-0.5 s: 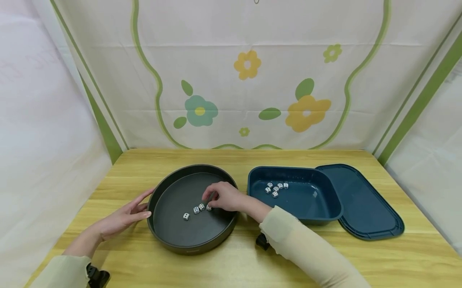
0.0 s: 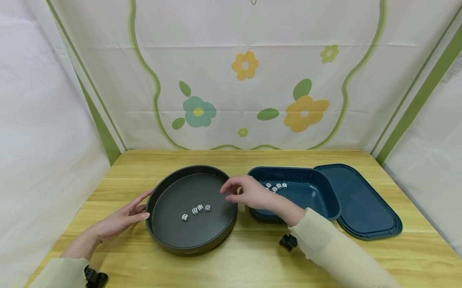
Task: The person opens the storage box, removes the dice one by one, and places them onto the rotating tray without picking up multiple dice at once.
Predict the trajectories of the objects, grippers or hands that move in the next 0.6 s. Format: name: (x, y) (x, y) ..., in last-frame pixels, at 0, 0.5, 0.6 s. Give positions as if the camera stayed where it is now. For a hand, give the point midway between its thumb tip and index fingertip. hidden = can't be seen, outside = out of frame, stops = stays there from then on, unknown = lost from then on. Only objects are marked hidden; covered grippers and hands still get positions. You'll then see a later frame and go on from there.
right hand: (223, 198) (255, 190) (262, 189)

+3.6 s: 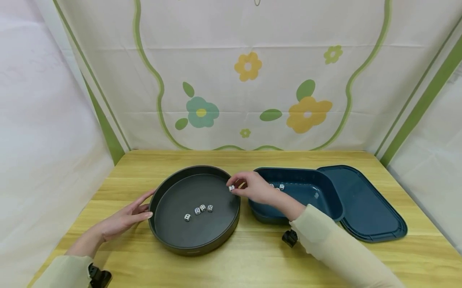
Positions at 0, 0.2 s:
white die: (232, 188) (219, 191)
right hand: (229, 190) (217, 194)

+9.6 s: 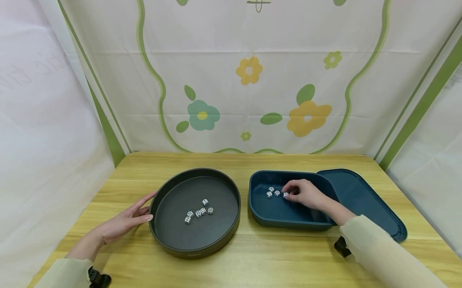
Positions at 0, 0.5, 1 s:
white die: (286, 194) (275, 191) hidden
right hand: (285, 197) (274, 193) unknown

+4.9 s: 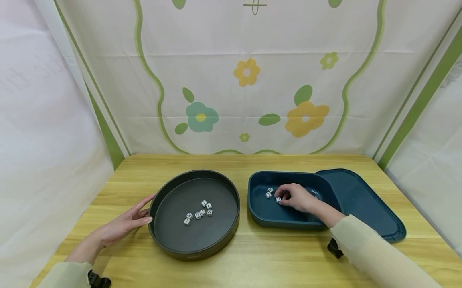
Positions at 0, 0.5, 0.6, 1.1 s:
white die: (279, 199) (276, 192) (275, 190) hidden
right hand: (278, 202) (276, 195) (274, 193) unknown

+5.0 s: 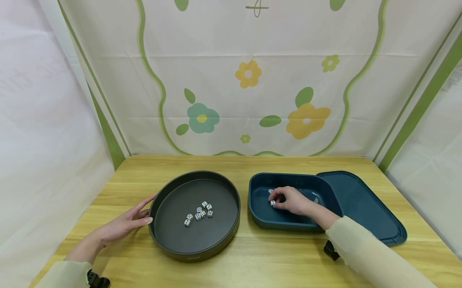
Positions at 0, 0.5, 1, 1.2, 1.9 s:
white die: (273, 202) (273, 198) (264, 191) (254, 194) hidden
right hand: (272, 205) (272, 200) (263, 194) (252, 197) unknown

